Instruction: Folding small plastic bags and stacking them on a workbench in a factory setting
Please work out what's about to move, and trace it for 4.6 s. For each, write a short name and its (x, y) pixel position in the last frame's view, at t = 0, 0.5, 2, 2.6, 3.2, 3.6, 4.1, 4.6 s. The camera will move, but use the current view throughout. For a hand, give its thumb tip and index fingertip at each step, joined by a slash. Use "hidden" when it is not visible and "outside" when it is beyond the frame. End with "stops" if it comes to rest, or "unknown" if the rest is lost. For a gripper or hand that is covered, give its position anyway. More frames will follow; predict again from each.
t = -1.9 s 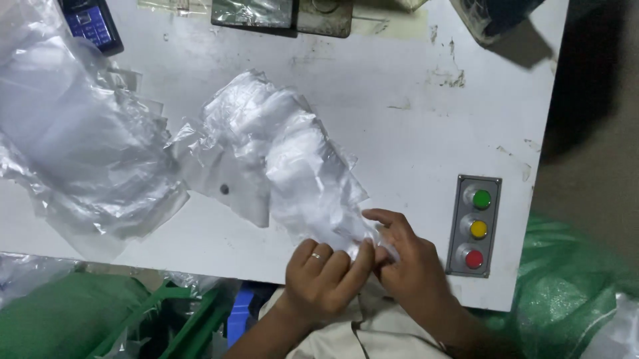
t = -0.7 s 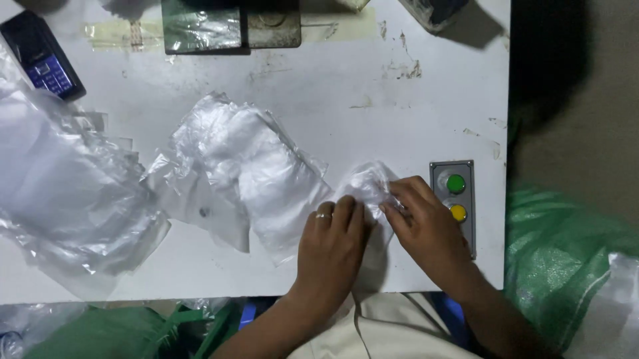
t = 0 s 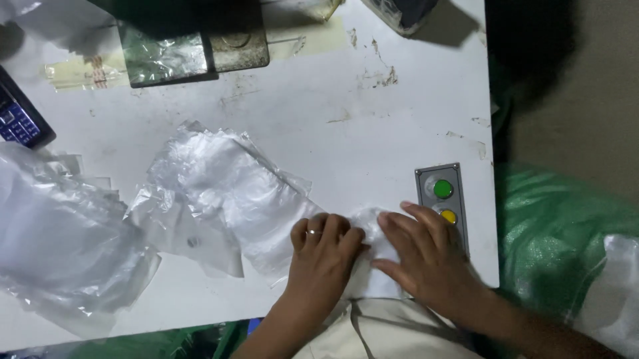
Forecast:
bundle of clear plastic bags: (373, 251) (374, 266) (348, 198) (389, 215) (402, 148) stops
bundle of clear plastic bags: (235, 196) (235, 196) (235, 196) (235, 196) (235, 196) (246, 205) (376, 182) (333, 213)
left hand: (361, 247)/(354, 240) (353, 258)/(352, 250) (351, 238)/(351, 236) (371, 243)/(372, 233) (219, 246)/(187, 235) (221, 216)/(211, 208) (205, 243)/(180, 240) (289, 301)/(290, 258)
right hand: (371, 273)/(377, 228) (376, 258)/(374, 245) (460, 3)/(474, 12) (390, 227)/(416, 208) (346, 227)/(348, 192) (290, 263)/(285, 200) (382, 215)/(380, 204) (363, 252)/(344, 224)

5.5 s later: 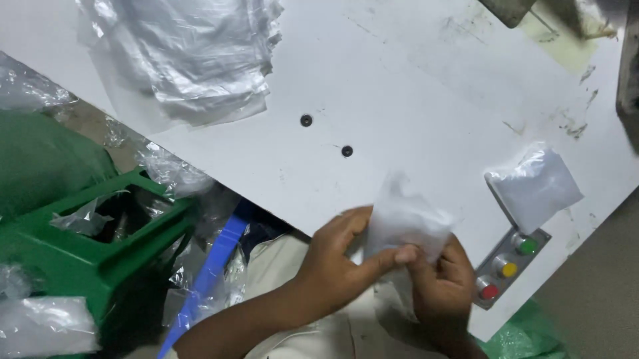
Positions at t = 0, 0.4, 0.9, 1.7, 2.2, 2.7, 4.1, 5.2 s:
bundle of clear plastic bags: (407, 227) (437, 224) (423, 235) (429, 216) (427, 240) (445, 195) (430, 224) (488, 208)
single clear plastic bag: hidden hidden (176, 11) (370, 188) (393, 176) (442, 190) (427, 224) (488, 208)
left hand: (400, 259)/(379, 201) (301, 140)/(295, 143) (208, 43)/(182, 37) (389, 181)/(383, 200) (447, 226)/(437, 216) (441, 231)/(467, 211) (419, 206)/(426, 206) (452, 221)/(458, 232)
right hand: (416, 248)/(427, 235) (436, 239)/(429, 213) (420, 247)/(421, 220) (424, 231)/(435, 215) (427, 225)/(427, 193) (467, 223)/(452, 202) (422, 248)/(453, 221) outside

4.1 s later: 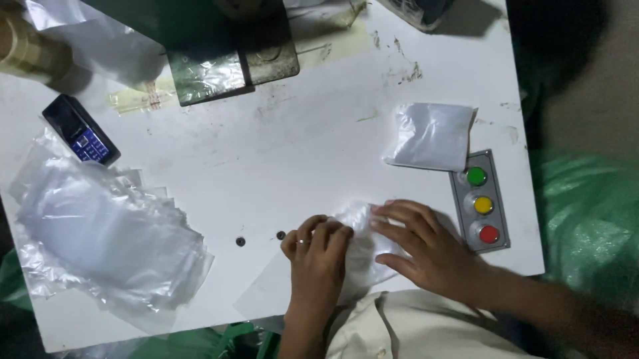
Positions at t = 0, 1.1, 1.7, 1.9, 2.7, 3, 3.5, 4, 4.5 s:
bundle of clear plastic bags: (432, 137) (432, 137) (432, 137) (432, 137) (422, 150) (456, 105) hidden hidden hidden
bundle of clear plastic bags: (361, 244) (324, 244) (331, 221) (349, 208) (424, 129) (467, 89) hidden hidden hidden
bundle of clear plastic bags: (110, 45) (110, 45) (110, 45) (110, 45) (110, 45) (110, 45) (110, 45) (110, 45) (85, 2)
single clear plastic bag: (272, 294) (272, 294) (272, 294) (272, 294) (301, 272) (306, 244) (349, 174) (300, 161) (300, 161)
single clear plastic bag: (361, 244) (324, 244) (331, 221) (349, 208) (424, 129) (467, 89) hidden hidden hidden
left hand: (345, 237)/(349, 233) (313, 270)/(307, 284) (341, 241)/(343, 253) (370, 232)/(370, 239) (334, 274)/(309, 266) (351, 259)/(317, 239) (395, 225)/(367, 179) (285, 158)/(298, 156) outside/(96, 40)
right hand: (379, 262)/(372, 230) (448, 27)/(453, 13) (486, 1)/outside (433, 122)/(441, 139) (424, 138)/(444, 90) (477, 95)/(505, 85) (530, 113)/(547, 112) (449, 76)/(436, 61) outside

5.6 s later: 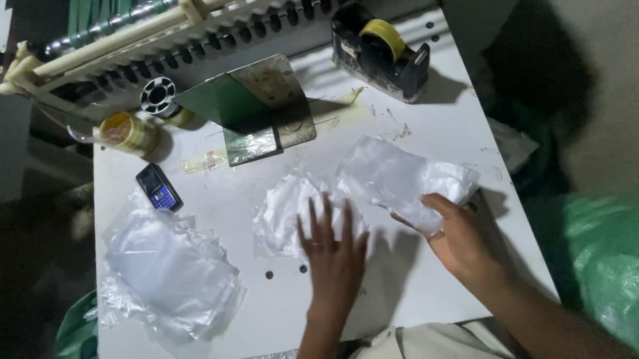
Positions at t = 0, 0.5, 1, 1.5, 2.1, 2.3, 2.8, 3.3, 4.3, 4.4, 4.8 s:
bundle of clear plastic bags: (404, 182) (434, 262) (395, 264) (407, 301) (399, 257) (378, 263) (385, 251) (377, 258) (372, 287) (367, 290) (399, 263)
bundle of clear plastic bags: (298, 214) (303, 226) stops
single clear plastic bag: hidden hidden hidden hidden hidden hidden hidden (194, 284) (328, 287) (327, 271) (399, 263)
left hand: (356, 226)/(336, 199) (395, 256)/(394, 258) (385, 259)/(381, 265) (392, 327)/(399, 319) (369, 304)/(345, 278) (379, 288)/(377, 277) (204, 293)/(191, 300) (236, 288)/(226, 287) (370, 287)/(362, 282) (359, 273)/(353, 270) (424, 289)/(422, 276)
right hand: (419, 197)/(417, 183) (479, 253)/(435, 216) (416, 276)/(395, 250) (446, 329)/(432, 306) (420, 279)/(419, 261) (401, 298)/(403, 258) (402, 265)/(401, 236) (387, 274)/(391, 253) (386, 283)/(372, 258) (372, 286)/(371, 258) (436, 263)/(416, 249)

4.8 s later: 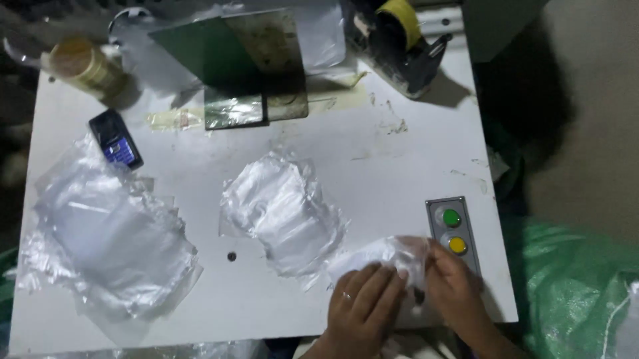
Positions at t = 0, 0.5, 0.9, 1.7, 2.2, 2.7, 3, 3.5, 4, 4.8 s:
bundle of clear plastic bags: (381, 262) (371, 243) (393, 287) (393, 290) (404, 284) (369, 211) (366, 208) (376, 207) (424, 173) (401, 176)
bundle of clear plastic bags: (285, 214) (285, 214) (285, 214) (285, 214) (285, 214) (285, 214) (285, 214) (285, 214) (285, 214) (343, 262)
single clear plastic bag: (377, 262) (371, 243) (393, 287) (393, 290) (404, 284) (369, 211) (366, 208) (376, 207) (424, 173) (401, 176)
left hand: (403, 294)/(403, 280) (372, 243)/(368, 218) (382, 267)/(368, 259) (370, 271)/(368, 260) (378, 273)/(373, 272) (380, 237)/(376, 243) (380, 238)/(377, 243) (388, 223)/(385, 225) (309, 239)/(310, 238) (316, 284)/(303, 277)
right hand: (414, 267)/(395, 249) (381, 281)/(389, 248) (391, 282)/(393, 236) (392, 271)/(393, 265) (412, 244)/(407, 234) (420, 26)/(434, 44) (450, 89)/(461, 91) (404, 214)/(408, 220) (407, 208)/(418, 192) (362, 288)/(368, 210)

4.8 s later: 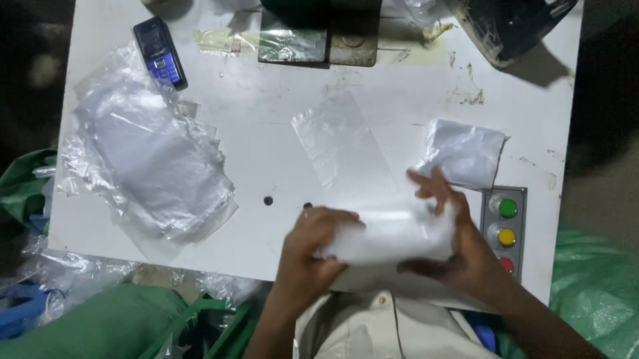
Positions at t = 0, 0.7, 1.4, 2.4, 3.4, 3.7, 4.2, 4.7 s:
bundle of clear plastic bags: (387, 234) (396, 238) (399, 240) (387, 258) (367, 224) (345, 218) (346, 213) (336, 209)
single clear plastic bag: hidden hidden (147, 167) (297, 238) (331, 212) (339, 219) (343, 213) (336, 210)
left hand: (363, 251)/(351, 241) (342, 261)/(323, 233) (168, 191)/(171, 201) (298, 245)/(288, 245) (354, 222)/(350, 219) (392, 228)/(384, 219) (385, 237)/(380, 229) (345, 238)/(341, 216)
right hand: (404, 263)/(428, 187) (393, 260)/(393, 247) (397, 252)/(403, 221) (384, 270)/(385, 241) (377, 247)/(366, 218) (402, 220)/(393, 217) (375, 43)/(377, 44) (353, 210)/(364, 193)

